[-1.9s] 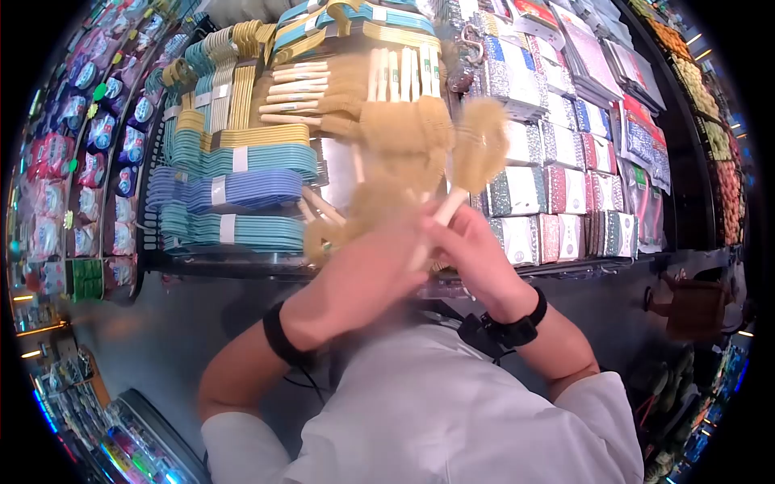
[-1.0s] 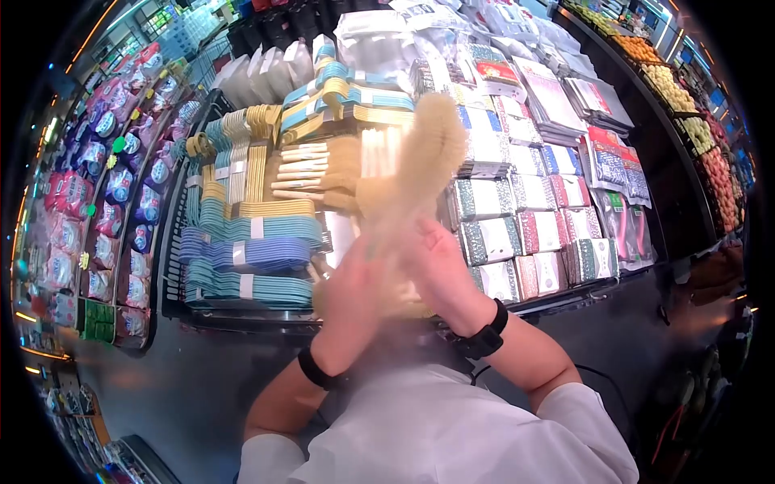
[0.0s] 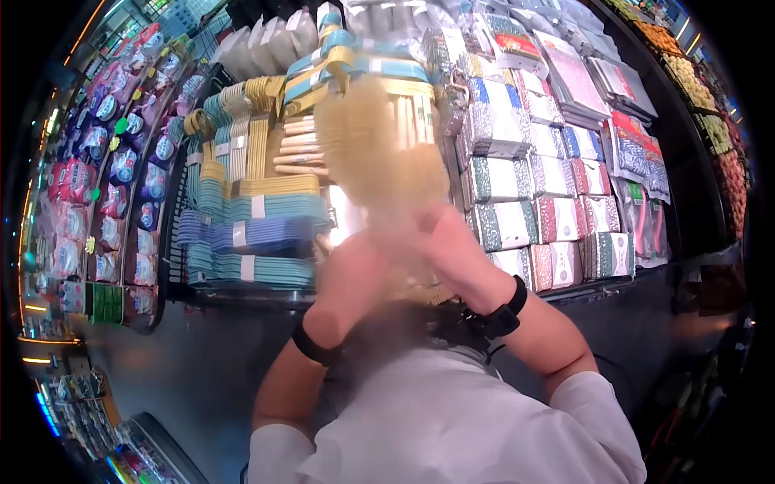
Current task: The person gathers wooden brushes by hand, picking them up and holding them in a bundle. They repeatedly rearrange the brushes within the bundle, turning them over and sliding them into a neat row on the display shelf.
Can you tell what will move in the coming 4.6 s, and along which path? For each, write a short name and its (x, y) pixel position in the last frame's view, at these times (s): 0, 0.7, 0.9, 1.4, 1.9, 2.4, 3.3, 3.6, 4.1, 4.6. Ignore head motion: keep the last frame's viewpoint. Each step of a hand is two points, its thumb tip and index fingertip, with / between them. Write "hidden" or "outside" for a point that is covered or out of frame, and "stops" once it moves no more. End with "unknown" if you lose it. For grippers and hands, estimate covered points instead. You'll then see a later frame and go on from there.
bundle of wooden brushes: (387, 188) (457, 212) (465, 202) (402, 214) (420, 238) (478, 231) (481, 237) (450, 225) (415, 213) (432, 206)
wooden bristle brush: hidden (369, 261) (354, 213) (355, 207) (393, 233) hidden hidden hidden hidden hidden
wooden bristle brush: hidden hidden hidden hidden hidden (363, 277) (347, 264) (265, 291) (320, 225) (332, 211)
left hand: (395, 249)/(388, 250) (370, 273)/(372, 258) (356, 220)/(361, 215) (354, 213)/(374, 203) (379, 225)/(390, 208) (349, 291)/(349, 273) (333, 262)/(339, 257) (265, 277)/(284, 249) (330, 246)/(340, 219) (324, 226)/(335, 214)
right hand: (393, 223)/(385, 227) (448, 233)/(438, 227) (453, 220)/(444, 208) (419, 254)/(416, 233) (390, 276)/(390, 240) (449, 254)/(448, 226) (452, 274)/(450, 243) (423, 279)/(415, 239) (377, 273)/(367, 230) (399, 255)/(389, 220)

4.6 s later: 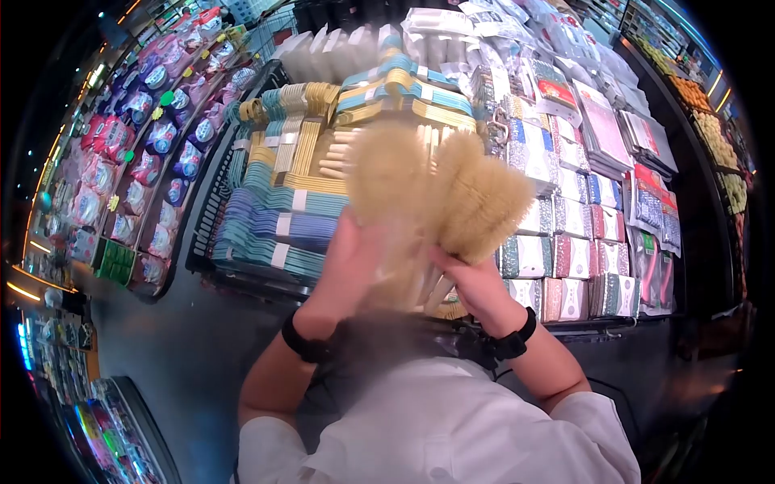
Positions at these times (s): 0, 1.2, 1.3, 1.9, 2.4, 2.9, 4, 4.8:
bundle of wooden brushes: (470, 218) (450, 232) (448, 228) (459, 227) (462, 223) (466, 225) (467, 237) (471, 236)
wooden bristle brush: (387, 206) (417, 228) hidden hidden hidden hidden hidden hidden
left hand: (379, 216)/(388, 209) (417, 250)/(426, 248) (415, 249)/(423, 252) (422, 263)/(435, 254) (428, 266)/(437, 262) (435, 264)/(441, 253) (441, 274)/(441, 264) (434, 277)/(447, 255)
right hand: (436, 255)/(431, 225) (432, 261)/(434, 225) (436, 255)/(436, 225) (440, 257)/(442, 226) (441, 258)/(446, 224) (439, 260)/(447, 218) (452, 269)/(444, 249) (442, 269)/(442, 236)

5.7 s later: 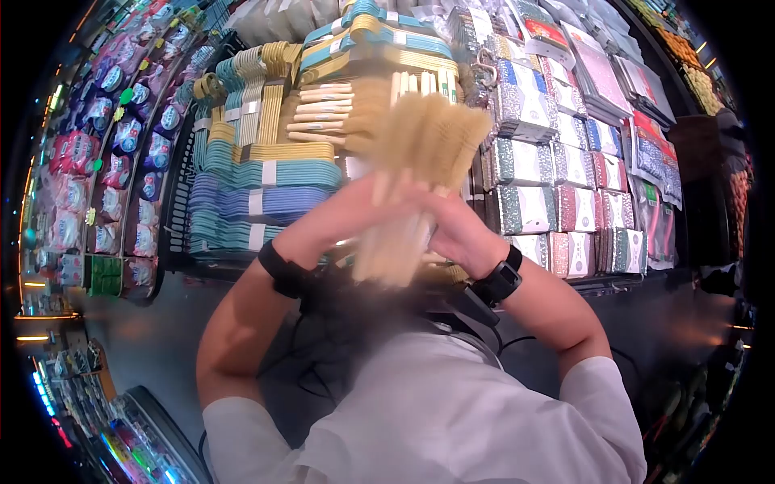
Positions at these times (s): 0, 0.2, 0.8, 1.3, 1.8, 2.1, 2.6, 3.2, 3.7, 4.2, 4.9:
bundle of wooden brushes: (414, 184) (415, 195) (352, 191) (334, 183) (338, 210) (340, 209) (347, 186) (347, 186) (347, 186) (357, 189) (360, 186)
left hand: (418, 211)/(419, 194) (410, 220)/(409, 193) (348, 197)/(357, 179) (322, 139)/(330, 129) (354, 160)/(364, 147) (344, 173)/(355, 159) (434, 268)/(432, 241) (418, 251)/(421, 232) (366, 243)/(368, 223) (345, 207)/(337, 204) (346, 193)/(343, 193)
right hand: (412, 188)/(396, 184) (415, 198)/(399, 192) (353, 185)/(347, 192) (312, 222)/(302, 207) (289, 274)/(273, 248) (311, 244)/(297, 228) (400, 52)/(395, 23) (308, 112)/(271, 90) (380, 134)/(368, 125) (371, 202)/(372, 200) (357, 198)/(363, 194)

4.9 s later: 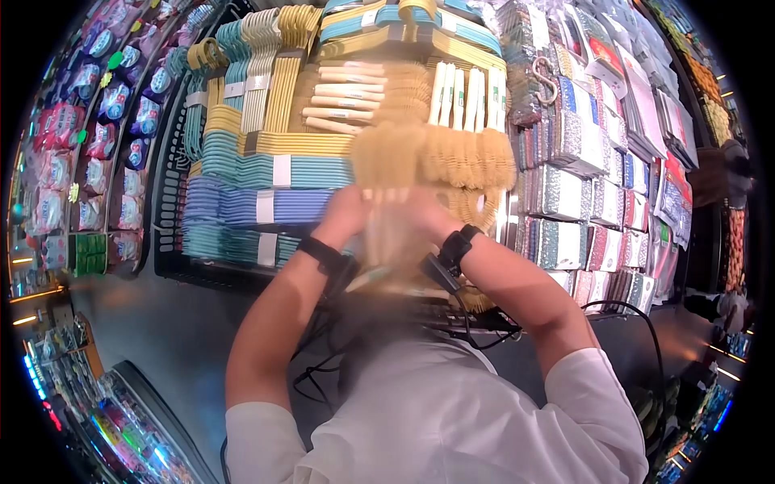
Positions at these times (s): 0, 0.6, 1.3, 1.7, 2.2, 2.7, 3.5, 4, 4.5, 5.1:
bundle of wooden brushes: (387, 191) (386, 183) (397, 131) (436, 142) (524, 214) (562, 238) (534, 250) (529, 235) (519, 247) (536, 278)
wooden bristle brush: (390, 271) (390, 271) (390, 271) (390, 271) (402, 263) (414, 255) (397, 181) (486, 220) (485, 231) hidden
left hand: (373, 202)/(369, 199) (362, 194)/(362, 182) (366, 156)/(365, 142) (409, 165)/(413, 150) (458, 209)/(455, 200) (395, 275)/(382, 265) (389, 237)/(380, 223) (482, 256)/(480, 232) (493, 269)/(495, 237) (498, 309)/(498, 280)
right hand: (383, 206)/(387, 198) (388, 187)/(385, 194) (390, 155)/(392, 156) (419, 167)/(410, 148) (514, 226)/(493, 203) (557, 251)/(542, 229) (526, 263)/(510, 237) (522, 264)/(508, 237) (518, 273)/(500, 244) (532, 313)/(515, 276)

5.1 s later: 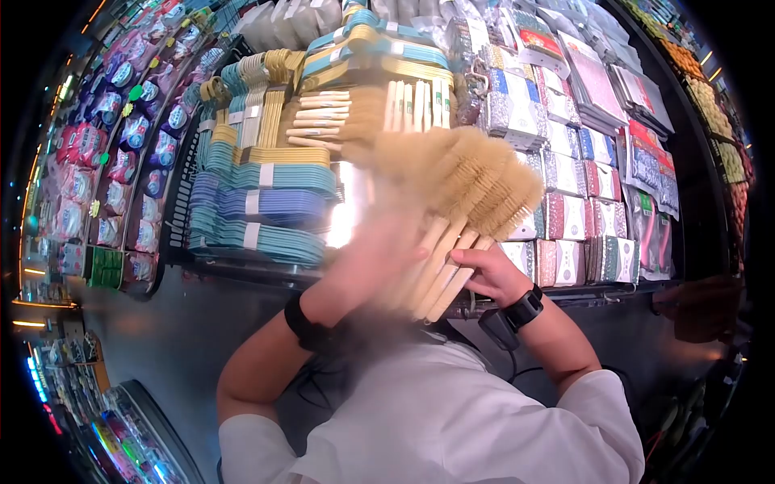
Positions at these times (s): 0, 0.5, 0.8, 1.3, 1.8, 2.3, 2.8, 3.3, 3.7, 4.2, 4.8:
bundle of wooden brushes: (454, 220) (471, 229) (501, 230) (496, 224) (486, 214) (428, 218) stops
wooden bristle brush: hidden hidden hidden (379, 190) (359, 155) (366, 211) (388, 208) hidden hidden hidden hidden
left hand: (418, 251)/(419, 227) (445, 251)/(441, 225) (369, 210)/(367, 196) (369, 195)/(372, 193) (358, 184)/(364, 180) (363, 221)/(368, 212) (380, 228)/(384, 216) (385, 241)/(387, 231) (394, 241)/(389, 222) (389, 240)/(384, 220) (384, 241)/(384, 229)
right hand: (453, 252)/(436, 223) (496, 257)/(454, 227) (523, 261)/(482, 228) (519, 254)/(479, 225) (503, 239)/(461, 214) (443, 248)/(407, 228) (429, 252)/(408, 235) (430, 255)/(414, 234) (428, 240)/(415, 227) (430, 238)/(420, 220) (434, 243)/(423, 228)

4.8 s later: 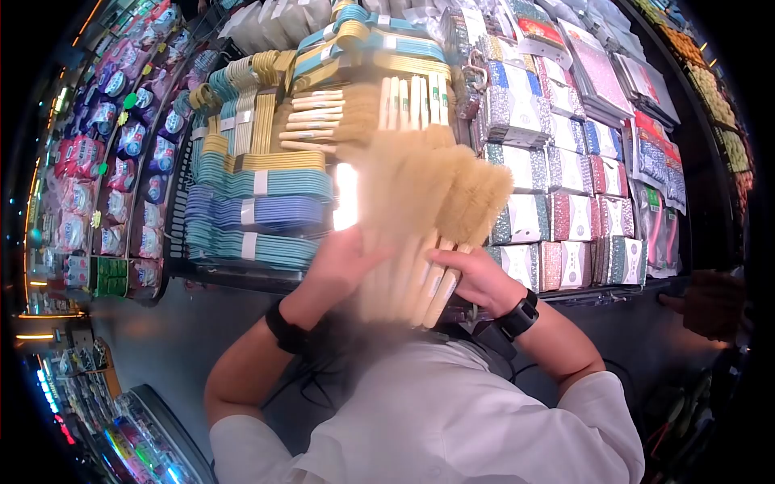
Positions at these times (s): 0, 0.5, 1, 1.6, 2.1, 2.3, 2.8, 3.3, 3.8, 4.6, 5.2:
bundle of wooden brushes: (424, 232) (416, 244) (409, 245) (464, 236) hidden hidden hidden hidden hidden (470, 241) (469, 240)
wooden bristle brush: hidden hidden hidden hidden hidden (434, 255) (440, 249) (376, 188) (427, 250) (398, 230) (407, 231)
left hand: (381, 253)/(381, 239) (379, 272)/(384, 260) (379, 276)/(386, 263) (442, 257)/(452, 251) (433, 240)/(436, 225) (384, 227)/(383, 217) (446, 265)/(453, 256) (381, 228)/(391, 201) (407, 375)/(429, 297) (393, 272)/(422, 230) (412, 272)/(427, 218)
right hand: (433, 255)/(421, 238) (423, 260)/(409, 244) (437, 268)/(402, 255) unknown

